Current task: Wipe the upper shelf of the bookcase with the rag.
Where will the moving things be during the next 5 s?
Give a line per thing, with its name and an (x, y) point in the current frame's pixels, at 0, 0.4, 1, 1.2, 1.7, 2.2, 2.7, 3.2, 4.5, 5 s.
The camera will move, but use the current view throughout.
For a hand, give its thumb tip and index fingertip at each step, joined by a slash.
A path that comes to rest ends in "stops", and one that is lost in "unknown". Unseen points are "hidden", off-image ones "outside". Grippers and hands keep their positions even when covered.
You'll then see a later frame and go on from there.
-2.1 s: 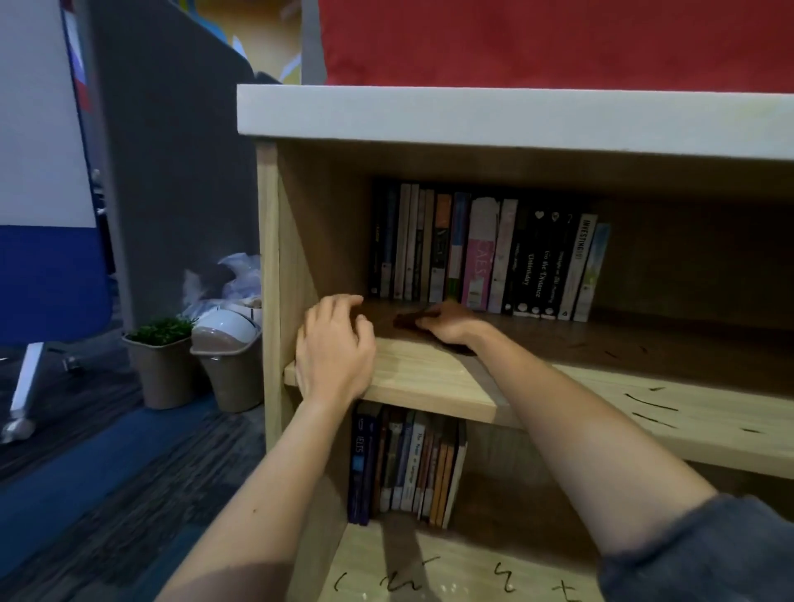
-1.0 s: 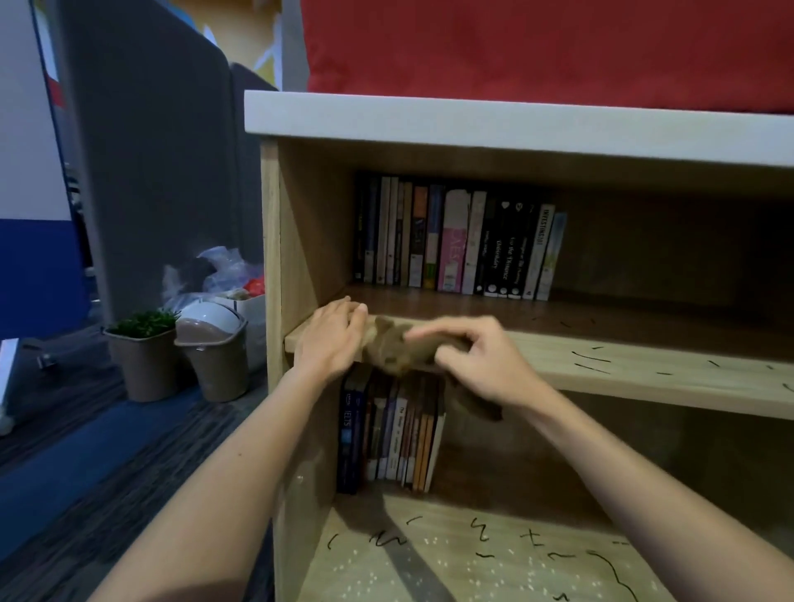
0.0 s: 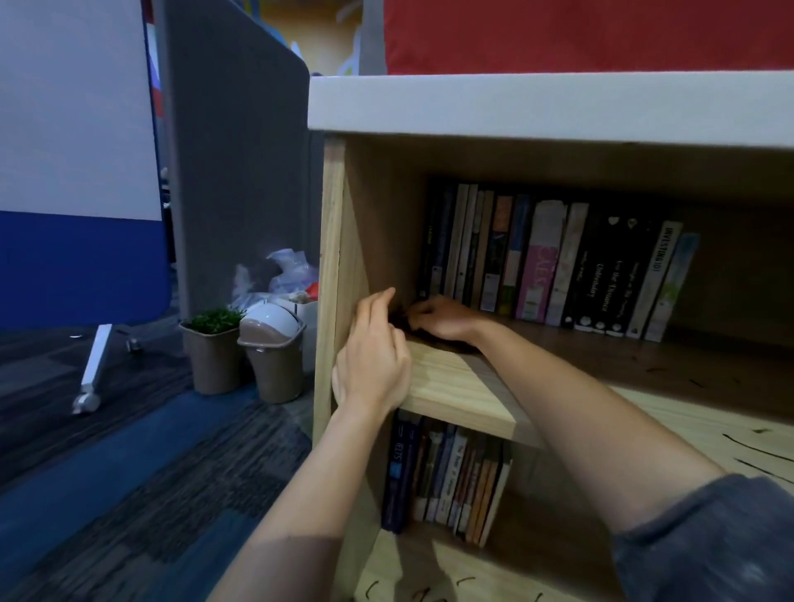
brown rag: (422, 333) (451, 329) (426, 373) (425, 373) (540, 364) (517, 429) (636, 392) (700, 476) (716, 475) (694, 451)
left hand: (393, 320)/(393, 281) (384, 326)/(384, 279) (392, 308)/(391, 279) (404, 310)/(410, 305) (438, 395)/(439, 356) (460, 356)/(464, 340) (589, 362)/(595, 350) (775, 460)/(664, 402) (739, 443)/(760, 449) (735, 440)/(759, 443)
right hand: (406, 320)/(399, 326) (432, 318)/(435, 324) (438, 378)/(406, 372) (430, 381)/(405, 382) (520, 341)/(506, 337) (526, 426)/(499, 423) (650, 398)/(624, 373) outside outside outside

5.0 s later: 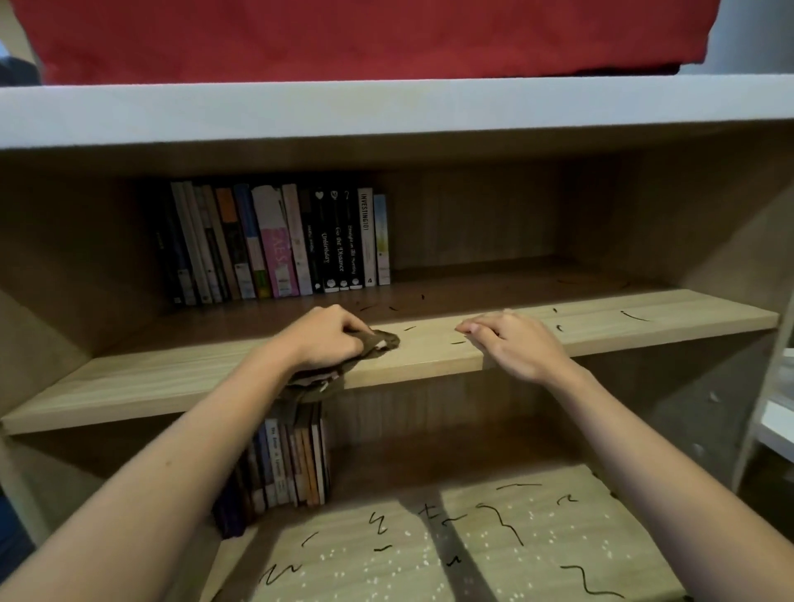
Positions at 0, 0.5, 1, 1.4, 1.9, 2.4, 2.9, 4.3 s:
brown rag: (347, 360) (376, 353) (362, 343) (334, 352) (345, 344) (328, 315) (336, 312) (381, 307)
left hand: (365, 343)/(387, 339) (392, 337)/(415, 336) (367, 324)/(384, 320) (346, 331)/(367, 330) (359, 337)/(382, 328) (340, 303)/(346, 301) (347, 302)/(358, 301) (388, 299)/(394, 304)
right hand: (468, 320)/(455, 323) (475, 319)/(460, 324) (443, 307)/(439, 317) (444, 322)/(436, 321) (437, 320)/(429, 311) (430, 319)/(425, 310) stops

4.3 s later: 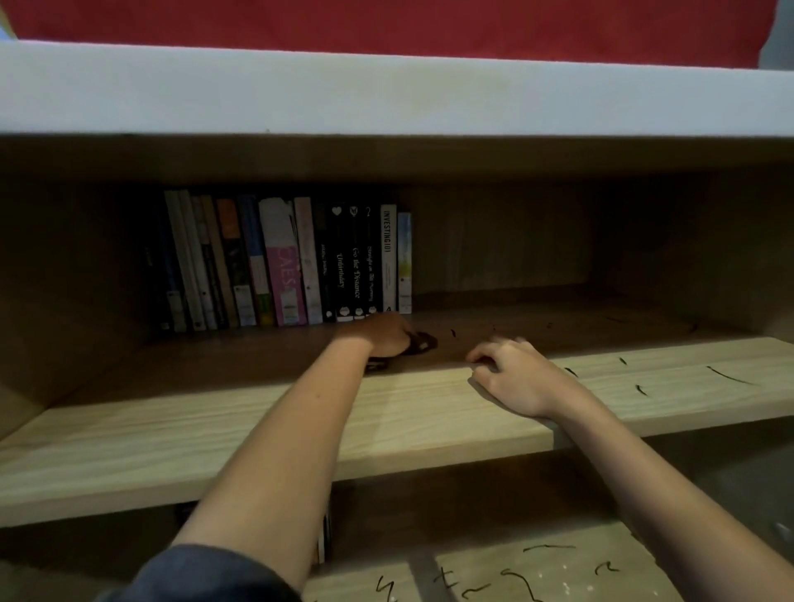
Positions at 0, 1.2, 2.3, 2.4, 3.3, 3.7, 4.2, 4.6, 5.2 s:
brown rag: (407, 348) (404, 363) (489, 374) (483, 358) (460, 345) (472, 351) (524, 362) (509, 332) (516, 340)
left hand: (417, 339)/(421, 343) (407, 349)/(412, 366) (431, 338)/(414, 332) (434, 346)/(416, 338) (426, 350)/(412, 339) (422, 345)/(414, 352) (455, 313)/(451, 313) (478, 347)/(460, 334) (479, 348)/(465, 348)
right hand: (471, 363)/(461, 352) (473, 364)/(464, 356) (458, 353)/(465, 359) (452, 338)/(463, 351) (439, 330)/(440, 341) (449, 335)/(427, 340) (489, 328)/(468, 334) (488, 315)/(477, 317) (494, 325)/(486, 335)

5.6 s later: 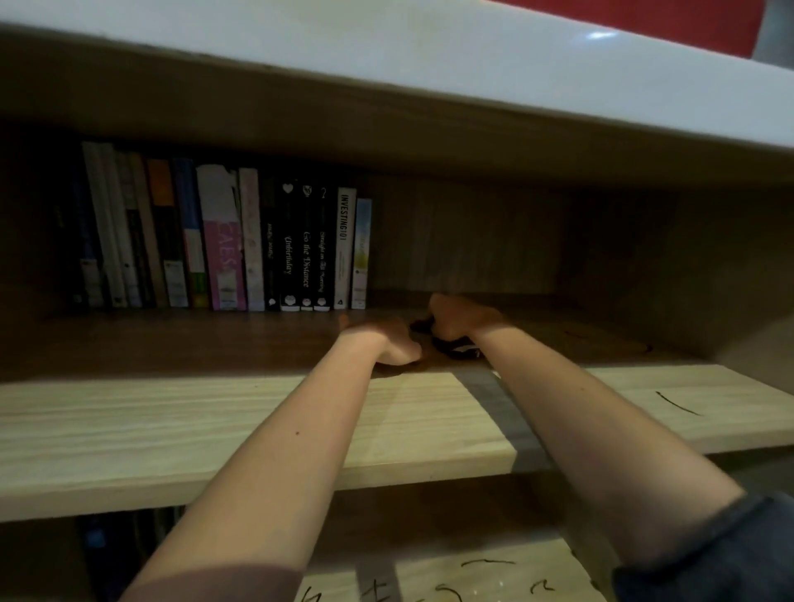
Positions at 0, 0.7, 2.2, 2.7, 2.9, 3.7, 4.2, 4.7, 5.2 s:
brown rag: (447, 341) (447, 360) (393, 398) (423, 478) (496, 432) (579, 424) (579, 393) (564, 398) (563, 392)
left hand: (421, 346)/(409, 343) (401, 333)/(384, 338) (307, 356)/(339, 338) (339, 366)/(364, 353) (384, 370)/(412, 357) (436, 364)/(453, 347) (485, 367)/(471, 345) (486, 375)/(478, 363) (482, 374)/(475, 367)
right hand: (424, 329)/(427, 331) (420, 336)/(416, 346) (406, 381)/(372, 380) (435, 457)/(383, 473) (509, 420)/(462, 409) (624, 396)/(606, 346) (541, 334)/(530, 310) (537, 365)/(505, 368) (533, 362)/(497, 374)

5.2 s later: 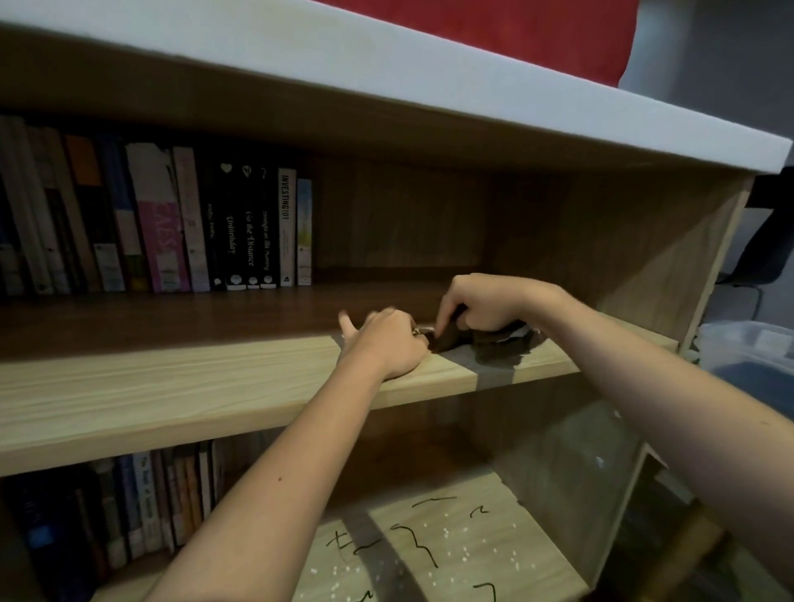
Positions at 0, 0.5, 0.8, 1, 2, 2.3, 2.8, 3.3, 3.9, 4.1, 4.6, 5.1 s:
brown rag: (484, 338) (522, 384) (528, 379) (523, 388) (435, 352) (483, 368) (472, 397) (515, 404) (572, 357) (599, 358) (571, 367) (579, 357)
left hand: (421, 329)/(415, 326) (424, 325)/(423, 323) (415, 323)/(421, 319) (415, 325)/(423, 323) (383, 317)/(392, 319) (384, 324)/(393, 322) (412, 330)/(423, 326) (428, 327)/(438, 316) (547, 358)/(553, 352) (545, 361)/(554, 353) (544, 362)/(551, 353) (542, 346)/(545, 341)
right hand: (460, 316)/(433, 328) (492, 350)/(482, 344) (503, 338)/(484, 337) (505, 345)/(481, 340) (411, 313)/(408, 312) (455, 330)/(439, 326) (450, 347)/(440, 347) (509, 368)/(490, 355) (558, 324)/(551, 321) (579, 325)/(567, 324) (557, 337)/(550, 332) (560, 326)/(560, 323)

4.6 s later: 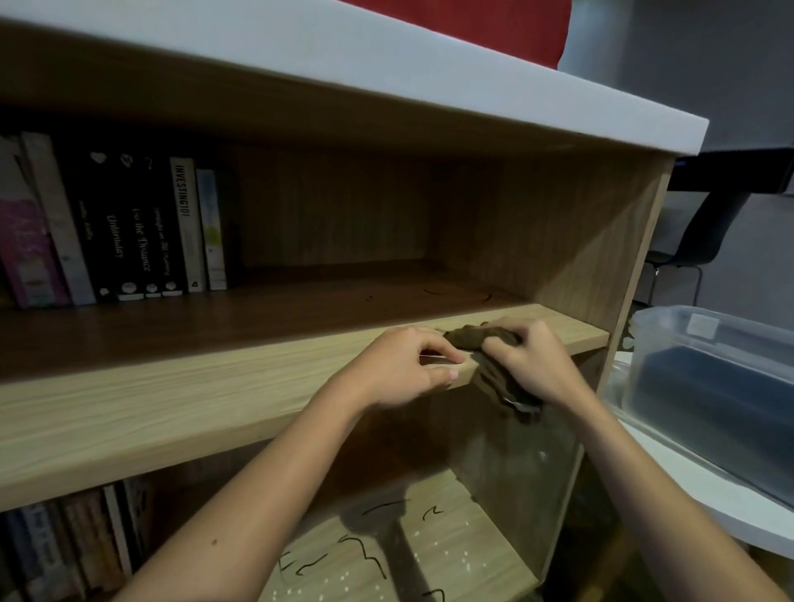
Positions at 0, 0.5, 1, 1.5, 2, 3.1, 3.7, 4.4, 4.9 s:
brown rag: (494, 366) (504, 353) (497, 361) (458, 345) (429, 357) (475, 364) (430, 310) (384, 318) (395, 306)
left hand: (459, 366)/(469, 354) (455, 349)/(461, 342) (379, 335)/(370, 321) (379, 335)/(369, 320) (379, 336)/(367, 319) (374, 332)/(382, 326) (348, 303)/(338, 304) (366, 313)/(344, 311) (365, 314)/(335, 306)
right hand: (478, 335)/(473, 330) (483, 322)/(486, 318) (484, 332)/(477, 331) (432, 312)/(425, 313) (413, 329)/(390, 328) (466, 336)/(450, 327) (407, 270)/(398, 270) (367, 292)/(348, 300) (378, 286)/(362, 290)

